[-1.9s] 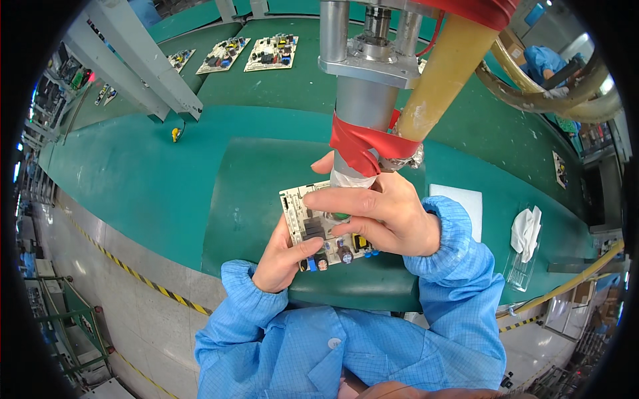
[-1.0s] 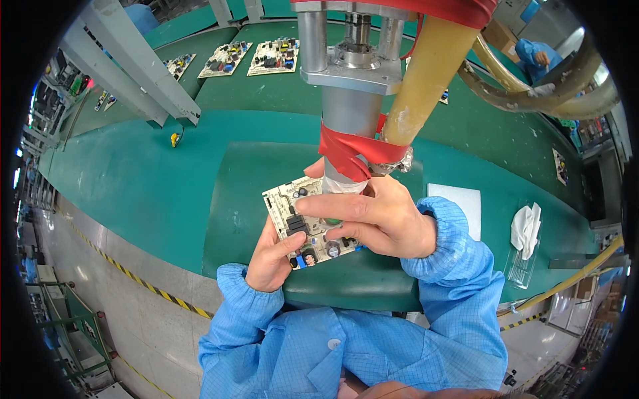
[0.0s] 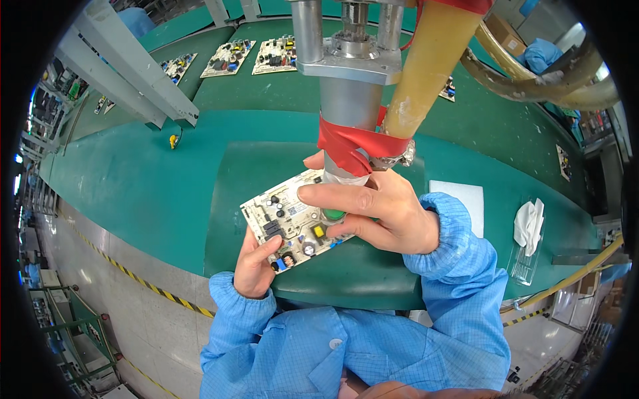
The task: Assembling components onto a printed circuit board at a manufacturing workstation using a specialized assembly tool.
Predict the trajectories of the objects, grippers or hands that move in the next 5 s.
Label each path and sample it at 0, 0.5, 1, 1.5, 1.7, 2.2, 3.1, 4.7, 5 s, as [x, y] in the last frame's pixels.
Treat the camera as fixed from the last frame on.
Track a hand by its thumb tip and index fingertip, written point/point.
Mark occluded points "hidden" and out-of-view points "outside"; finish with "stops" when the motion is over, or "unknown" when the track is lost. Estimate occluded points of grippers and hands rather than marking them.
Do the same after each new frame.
glue dispenser with red tape: [349, 112] [339, 113] [336, 109] [337, 108] [339, 105] [341, 105] [289, 32] hidden hidden
cream printed circuit board: [298, 219] [292, 224] [289, 229] [315, 241] [312, 243] [304, 248] [329, 95] [393, 56] [393, 56]
cream printed circuit board: [277, 56] [277, 56] [277, 56] [277, 56] [277, 56] [277, 56] [277, 56] [326, 65] [319, 55]
left hand: [280, 239]/[276, 205] [264, 239]/[267, 212] [262, 239]/[267, 213] [301, 256]/[293, 212] unknown
right hand: [332, 235]/[303, 192] [326, 231]/[296, 195] [324, 233]/[293, 182] [326, 231]/[295, 189] [325, 227]/[297, 182] [328, 222]/[300, 186] [292, 179]/[279, 129] unknown

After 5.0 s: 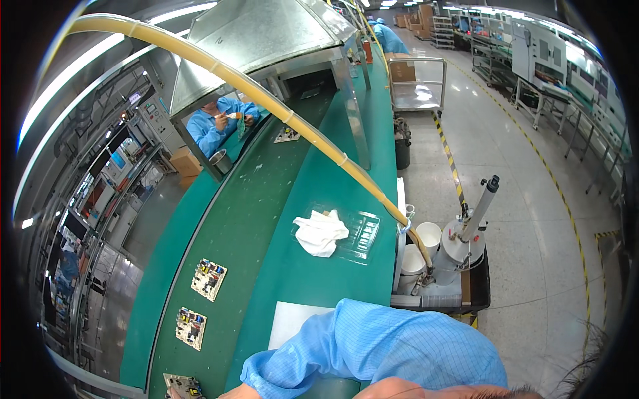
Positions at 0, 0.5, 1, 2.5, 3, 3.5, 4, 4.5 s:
cream printed circuit board: [184, 389] [182, 390] outside outside outside outside outside outside
left hand: [178, 394]/[180, 390] outside outside outside outside outside outside outside

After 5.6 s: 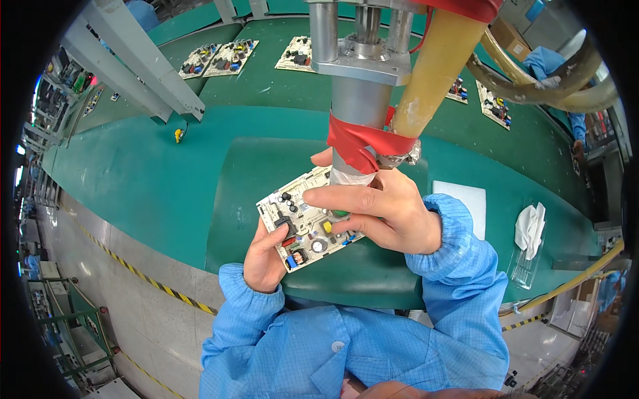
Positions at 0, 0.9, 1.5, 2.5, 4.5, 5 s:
glue dispenser with red tape: [359, 112] [333, 110] [320, 108] [312, 100] [215, 46] [194, 45]
cream printed circuit board: [310, 218] [291, 220] [284, 226] [292, 232] [374, 71] [374, 71]
cream printed circuit board: [298, 55] [298, 55] [298, 55] hidden [313, 44] [285, 43]
left hand: [287, 226]/[288, 196] [262, 230]/[262, 201] [251, 225]/[261, 205] [276, 239]/[268, 200] [297, 63]/[297, 61] [262, 43]/[264, 40]
right hand: [335, 236]/[311, 193] [320, 225]/[293, 188] [309, 225]/[277, 178] [302, 216]/[269, 177] [237, 173]/[224, 121] [219, 172]/[213, 127]

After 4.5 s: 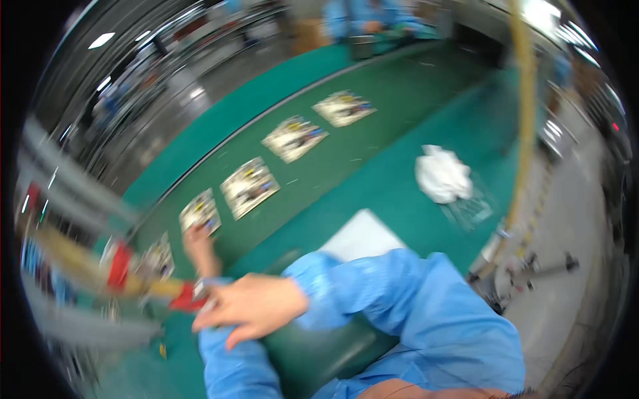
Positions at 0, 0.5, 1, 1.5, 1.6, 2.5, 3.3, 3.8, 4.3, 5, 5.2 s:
glue dispenser with red tape: [150, 287] [138, 295] [166, 285] [181, 284] [184, 293] [196, 312] [190, 322] [184, 317] [185, 319] [182, 322] [181, 326]
cream printed circuit board: [200, 213] [182, 222] [181, 238] [257, 369] [264, 376] [258, 386] [255, 374] [241, 375] [231, 381] [225, 378] [223, 379]
left hand: [204, 226]/[203, 224] [170, 228]/[170, 224] [177, 249]/[177, 242] [270, 362]/[264, 343] [286, 366]/[280, 344] [286, 371]/[285, 348] [264, 360]/[266, 343] [260, 364]/[255, 344] [258, 373]/[241, 347] [244, 371]/[237, 349] [242, 373]/[233, 351]
right hand: [235, 348]/[199, 327] [226, 355]/[197, 333] [234, 332]/[201, 322] [240, 337]/[201, 338] [247, 347]/[205, 348] [256, 367]/[221, 369] [251, 380]/[213, 377] [246, 377]/[206, 372] [243, 375]/[209, 373] [240, 377]/[205, 375] [239, 380]/[203, 377]

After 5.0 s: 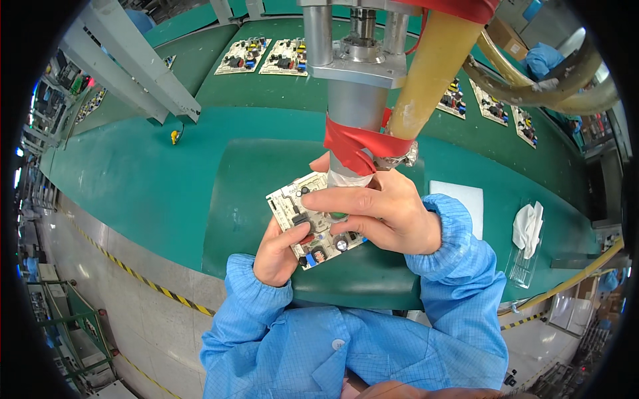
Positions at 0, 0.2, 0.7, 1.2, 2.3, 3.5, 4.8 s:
glue dispenser with red tape: [355, 114] [347, 117] [341, 107] [328, 108] [299, 105] [279, 101] [241, 70]
cream printed circuit board: [318, 219] [313, 218] [296, 213] [289, 214] [275, 224] [277, 228] [318, 99]
left hand: [307, 223]/[309, 194] [302, 225]/[302, 192] [281, 227]/[283, 194] [273, 228]/[279, 198] [246, 227]/[257, 206] [265, 241]/[267, 203] [288, 102]/[300, 94]
right hand: [337, 231]/[310, 196] [333, 235]/[304, 198] [325, 222]/[298, 185] [314, 221]/[286, 181] [298, 216]/[267, 178] [278, 211]/[244, 168] [249, 185]/[228, 131]

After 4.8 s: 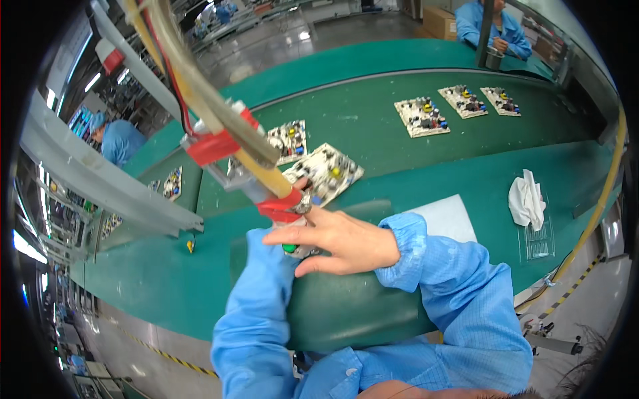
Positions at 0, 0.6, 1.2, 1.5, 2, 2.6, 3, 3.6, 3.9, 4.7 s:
glue dispenser with red tape: [258, 185] [237, 179] [257, 179] [258, 172] [281, 154] [259, 189] [259, 204] [253, 210] [245, 208] [238, 216]
cream printed circuit board: [324, 176] [348, 124] stops
cream printed circuit board: [287, 142] [281, 143] [262, 159] [252, 168] [233, 185] [309, 300] [304, 305] [294, 301] [296, 297] [287, 291]
left hand: [300, 186]/[307, 175] [291, 159]/[278, 145] [253, 174]/[236, 151] [240, 167]/[234, 163] [228, 191]/[232, 182] [306, 300]/[309, 274] [307, 303]/[317, 282] [300, 301]/[310, 280] [298, 295]/[306, 275] [285, 285]/[294, 269]
right hand: [300, 274]/[269, 238] [294, 262]/[264, 230] [292, 248]/[265, 219] [287, 246]/[260, 221] [303, 223]/[274, 204] [283, 269]/[250, 250] [286, 286]/[251, 271] [278, 288]/[244, 273] [271, 289]/[236, 267] [263, 295]/[228, 275]

